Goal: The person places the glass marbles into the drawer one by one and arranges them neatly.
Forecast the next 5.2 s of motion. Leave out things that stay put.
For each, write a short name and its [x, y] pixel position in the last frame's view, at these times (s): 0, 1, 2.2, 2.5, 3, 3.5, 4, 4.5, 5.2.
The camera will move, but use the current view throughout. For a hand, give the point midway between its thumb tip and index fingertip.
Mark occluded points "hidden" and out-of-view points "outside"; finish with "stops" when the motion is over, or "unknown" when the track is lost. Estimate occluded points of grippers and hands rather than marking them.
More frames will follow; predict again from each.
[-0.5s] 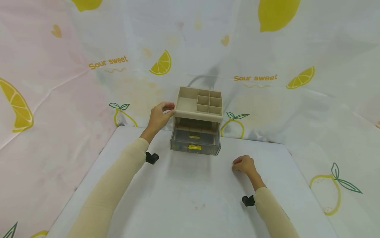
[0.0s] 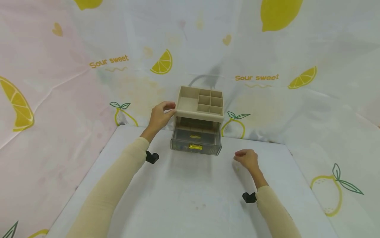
small glass marble: [235, 157] [222, 132] [205, 140] [205, 143] hidden hidden hidden hidden hidden
right hand: [233, 156] [219, 132] [202, 142] [202, 144] [204, 145] [200, 139] [235, 137] [236, 161] [232, 167]

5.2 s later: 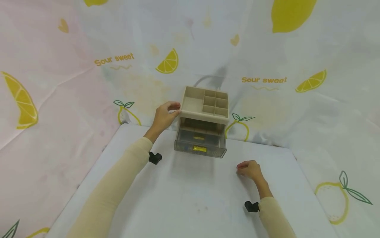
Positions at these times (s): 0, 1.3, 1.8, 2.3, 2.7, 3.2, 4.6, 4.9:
clear plastic drawer with yellow handle: [200, 143] [200, 143] [200, 143] [200, 143] [200, 143] [200, 143] [201, 133] [200, 131]
small yellowish glass marble: [238, 171] [222, 134] [210, 141] [208, 146] hidden hidden hidden hidden
right hand: [235, 170] [219, 133] [207, 140] [208, 146] [210, 147] [199, 137] [191, 139] [192, 134]

